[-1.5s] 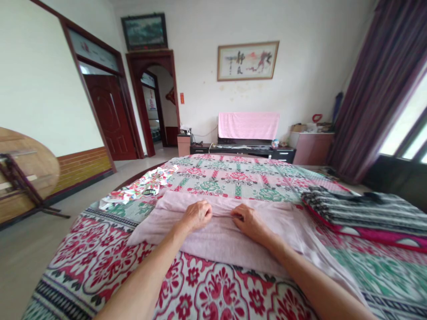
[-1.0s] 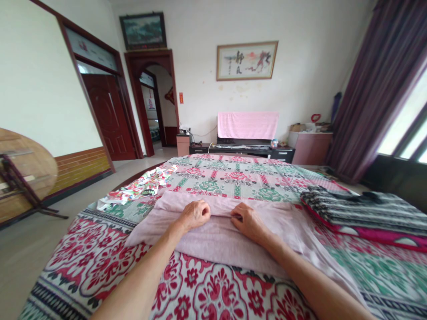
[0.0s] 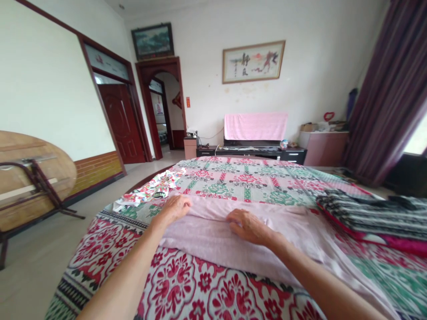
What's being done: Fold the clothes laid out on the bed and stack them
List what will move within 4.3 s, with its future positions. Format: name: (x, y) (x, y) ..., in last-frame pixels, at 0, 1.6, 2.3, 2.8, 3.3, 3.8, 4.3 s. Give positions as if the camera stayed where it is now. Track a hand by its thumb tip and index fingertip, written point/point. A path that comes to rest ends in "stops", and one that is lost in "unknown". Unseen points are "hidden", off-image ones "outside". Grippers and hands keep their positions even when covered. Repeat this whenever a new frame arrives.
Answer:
light pink long-sleeved shirt: (244, 242) (241, 242) (246, 236) (245, 235) (242, 244) (253, 238) (250, 235)
left hand: (186, 208)/(190, 207) (176, 199)/(174, 206) (171, 206)/(166, 214) unknown
right hand: (234, 223)/(228, 225) (218, 218)/(213, 221) (208, 226)/(202, 224) (208, 226)/(203, 224) (212, 226)/(206, 226) (219, 246)/(213, 246) (215, 257)/(203, 241)

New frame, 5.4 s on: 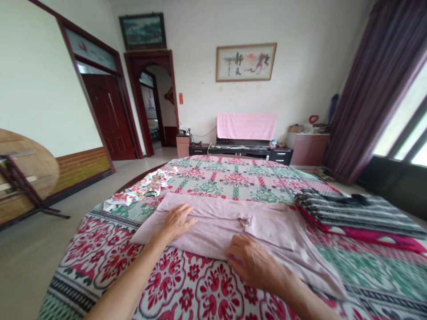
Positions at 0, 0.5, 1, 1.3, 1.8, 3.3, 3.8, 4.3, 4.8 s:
light pink long-sleeved shirt: (234, 229) (231, 229) (229, 229) (228, 229) (234, 230) (240, 233) (238, 230) (226, 223) (218, 219)
right hand: (232, 257)/(234, 266) (192, 211)/(183, 212) (168, 195)/(172, 197) (161, 199)/(169, 193) (168, 189)/(171, 194) (221, 203)/(221, 192) unknown

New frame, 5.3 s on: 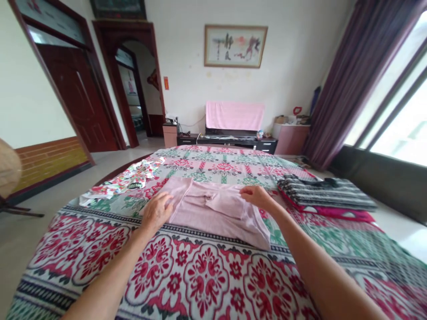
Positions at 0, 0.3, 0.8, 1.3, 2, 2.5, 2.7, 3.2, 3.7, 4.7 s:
left hand: (172, 202)/(175, 198) (208, 207)/(212, 204) (229, 211)/(229, 213) (227, 206)/(227, 209) (229, 205)/(230, 207) (223, 195)/(224, 198) (220, 185)/(221, 188) (211, 178)/(212, 177) (210, 202)/(204, 208) (210, 188)/(208, 192)
right hand: (244, 196)/(240, 197) (248, 203)/(244, 205) (246, 209)/(247, 213) (245, 209)/(250, 215) (248, 205)/(246, 208) (248, 206)/(245, 208) (248, 205)/(245, 207) (243, 199)/(245, 207) (240, 202)/(238, 199) (242, 200)/(238, 198)

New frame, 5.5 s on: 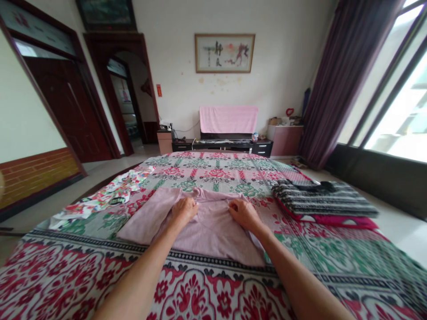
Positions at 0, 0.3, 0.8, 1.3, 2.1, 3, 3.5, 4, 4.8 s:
left hand: (197, 204)/(194, 210) (194, 199)/(193, 204) (196, 213)/(190, 219) (190, 214)/(190, 218) (204, 207)/(205, 205) (222, 246)/(220, 219) (222, 251)/(220, 220) (222, 252)/(220, 218) (205, 219)/(203, 211)
right hand: (233, 208)/(230, 209) (234, 206)/(230, 206) (230, 201)/(231, 208) (230, 198)/(230, 202) (238, 209)/(236, 214) (255, 264)/(263, 264) (253, 238)/(258, 244) (228, 220)/(222, 212) (218, 187)/(217, 191)

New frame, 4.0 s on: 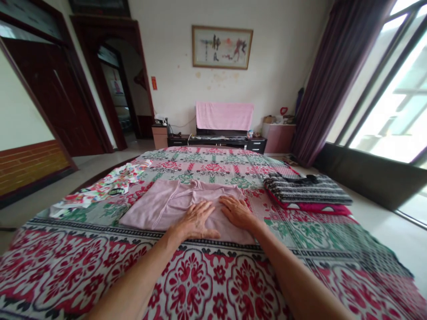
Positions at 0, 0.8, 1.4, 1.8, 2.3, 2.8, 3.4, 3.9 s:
left hand: (218, 235)/(215, 207) (202, 208)/(200, 201) (202, 209)/(201, 202) (194, 201)/(194, 204) (194, 201)/(194, 194) (184, 196)/(189, 195) (230, 199)/(228, 194) (231, 194)/(228, 191)
right hand: (223, 209)/(218, 202) (214, 180)/(213, 183) (207, 173)/(205, 176) (214, 184)/(212, 188) (213, 203)/(208, 197) (215, 198)/(209, 199) (237, 191)/(236, 188) (239, 189)/(236, 190)

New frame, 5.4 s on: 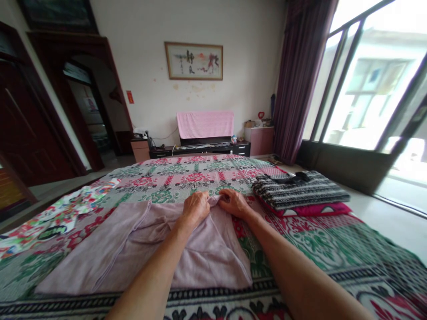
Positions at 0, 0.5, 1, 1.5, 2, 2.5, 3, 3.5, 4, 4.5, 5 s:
left hand: (207, 203)/(209, 201) (209, 209)/(213, 209) (210, 209)/(214, 209) (209, 210)/(217, 210) (209, 212)/(217, 212) unknown
right hand: (221, 200)/(218, 197) (225, 198)/(220, 194) (225, 199)/(220, 196) (227, 199)/(222, 200) (228, 200)/(221, 199) (225, 202)/(221, 203) (224, 202)/(221, 203) (224, 202)/(220, 201) (218, 211)/(211, 215) (211, 209)/(209, 212) (209, 208)/(209, 209)

